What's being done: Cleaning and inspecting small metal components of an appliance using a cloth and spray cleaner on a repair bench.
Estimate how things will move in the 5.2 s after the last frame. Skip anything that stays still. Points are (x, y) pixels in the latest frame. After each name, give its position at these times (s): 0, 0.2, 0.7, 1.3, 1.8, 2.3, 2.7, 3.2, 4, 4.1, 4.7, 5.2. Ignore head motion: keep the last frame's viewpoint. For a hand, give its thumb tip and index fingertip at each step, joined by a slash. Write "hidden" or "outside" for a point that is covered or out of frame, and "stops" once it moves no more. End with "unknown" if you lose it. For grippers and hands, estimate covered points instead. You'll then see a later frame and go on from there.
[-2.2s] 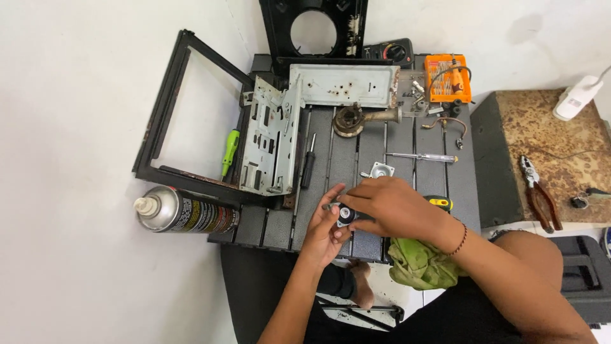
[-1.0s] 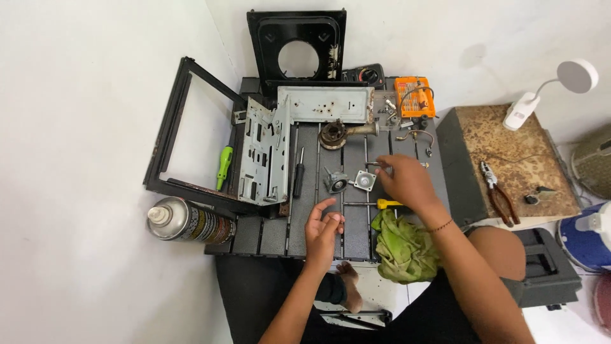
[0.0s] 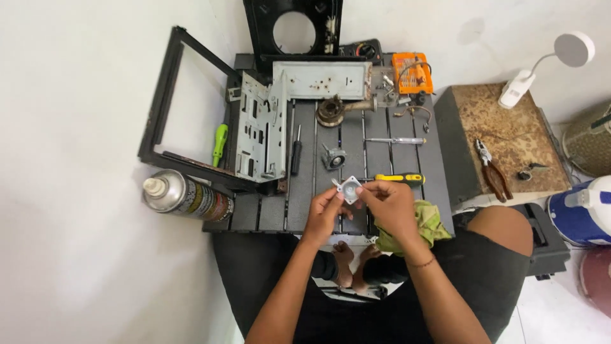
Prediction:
square silver metal cover: (349, 189) (348, 192) (355, 202) (359, 199) (357, 200) (355, 199) (348, 200) (350, 202) (347, 198) stops
stained green cloth: (418, 227) (418, 227) (411, 218) (416, 221) (416, 221) (410, 216) (402, 213) (402, 215) (405, 211) stops
left hand: (344, 193)/(353, 187) (343, 196)/(352, 195) (360, 204)/(365, 211) (357, 202)/(363, 209) (357, 200)/(363, 210) (357, 202)/(365, 205) (351, 197)/(356, 212) (352, 194)/(354, 213) (346, 198)/(356, 196) stops
right hand: (356, 189)/(359, 188) (365, 198)/(374, 188) (363, 203)/(365, 198) (369, 200)/(365, 197) (369, 202)/(367, 199) (364, 191)/(367, 182) (354, 197)/(358, 190) (355, 194)/(362, 188) (355, 194)/(356, 189) (357, 195)/(356, 190) (363, 197)/(365, 191) (360, 197)/(358, 191)

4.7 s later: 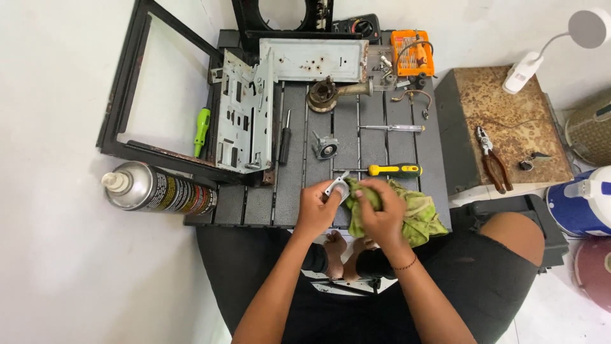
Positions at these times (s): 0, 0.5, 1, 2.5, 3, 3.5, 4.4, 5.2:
square silver metal cover: (337, 188) (339, 187) (338, 191) hidden (347, 202) (348, 200) (331, 187) (332, 186)
left hand: (338, 192)/(349, 189) (339, 192)/(348, 188) (340, 191)/(352, 187) (358, 207)/(360, 210) (357, 204)/(355, 213) (356, 206)/(360, 208) (332, 187)/(333, 180) (332, 185)/(334, 186)
right hand: (355, 191)/(357, 185) (351, 191)/(349, 185) (349, 186)/(348, 182) (353, 203)/(340, 191) (354, 197)/(344, 192) (358, 195)/(346, 188) (358, 185)/(357, 175) (347, 191)/(346, 184)

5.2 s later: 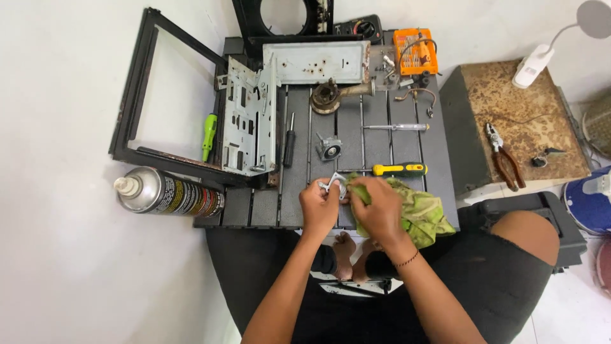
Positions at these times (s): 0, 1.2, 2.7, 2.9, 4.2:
left hand: (336, 186)/(338, 186) (339, 189)/(344, 192) (344, 190)/(348, 203) (341, 188)/(348, 199) (340, 194)/(351, 196)
right hand: (351, 191)/(349, 184) (352, 188)/(351, 182) (355, 182)/(362, 180) (352, 187)/(358, 184) (356, 191)/(357, 185)

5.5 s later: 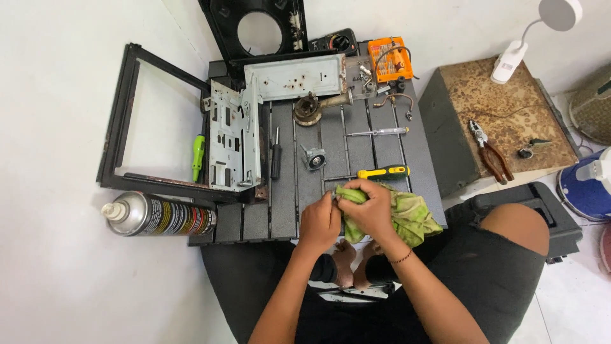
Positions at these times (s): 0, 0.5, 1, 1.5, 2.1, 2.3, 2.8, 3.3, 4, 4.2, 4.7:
square silver metal cover: (333, 196) (333, 197) (331, 196) (330, 196) (327, 197) (327, 198) (322, 191) (316, 190) stops
left hand: (333, 203)/(336, 195) (331, 202)/(337, 196) (331, 203)/(338, 205) (330, 201)/(339, 205) (326, 199)/(333, 210) (326, 200)/(333, 210) (325, 194)/(327, 181) (319, 194)/(321, 178) (317, 192)/(316, 173) stops
right hand: (339, 198)/(344, 190) (341, 195)/(341, 190) (340, 195)/(337, 187) (335, 197)/(334, 189) (348, 188)/(347, 182) (350, 185)/(348, 179) (339, 191)/(336, 186) (331, 197)/(327, 196) (334, 199)/(328, 199) (334, 201)/(326, 201) (342, 192)/(337, 185)

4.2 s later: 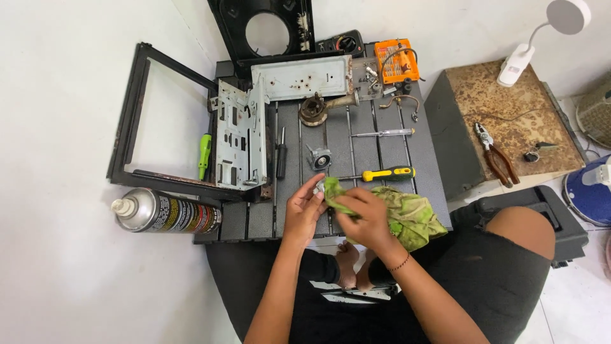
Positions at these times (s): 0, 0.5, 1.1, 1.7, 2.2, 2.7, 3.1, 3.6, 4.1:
square silver metal cover: (321, 188) (323, 187) (326, 186) (329, 188) (335, 192) (331, 191) (332, 192) stops
left hand: (323, 193)/(321, 175) (319, 191)/(321, 175) (324, 196)/(325, 184) (328, 197)/(329, 189) (331, 200)/(330, 186) (332, 199)/(334, 185) (331, 199)/(335, 185) (338, 202)/(341, 186) (333, 201)/(340, 207)
right hand: (339, 201)/(330, 202) (347, 192)/(341, 186) (339, 190)/(341, 181) (334, 199)/(336, 198) (349, 186)/(349, 188) (341, 193)/(343, 192) (344, 191)/(344, 186) (346, 193)/(344, 185) (342, 193)/(338, 190)

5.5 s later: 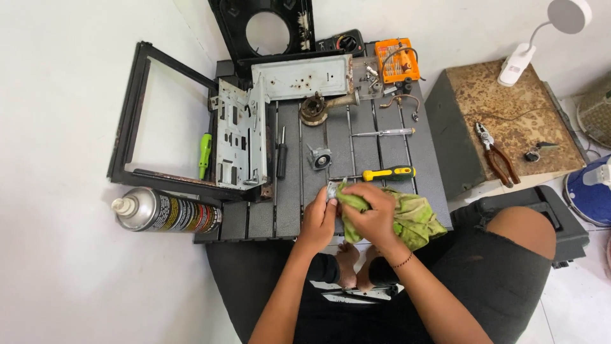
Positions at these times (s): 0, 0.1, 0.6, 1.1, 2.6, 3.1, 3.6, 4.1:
left hand: (329, 200)/(337, 188) (330, 200)/(337, 188) (333, 200)/(337, 191) (330, 200)/(341, 190) (328, 206)/(340, 201) (325, 204)/(335, 195) (334, 200)/(338, 196) (339, 203)/(344, 196)
right hand: (341, 199)/(339, 191) (344, 199)/(342, 189) (347, 196)/(345, 187) (341, 202)/(342, 195) (341, 196)/(345, 190) (350, 193)/(354, 187) (341, 199)/(345, 193) (346, 193)/(350, 187)

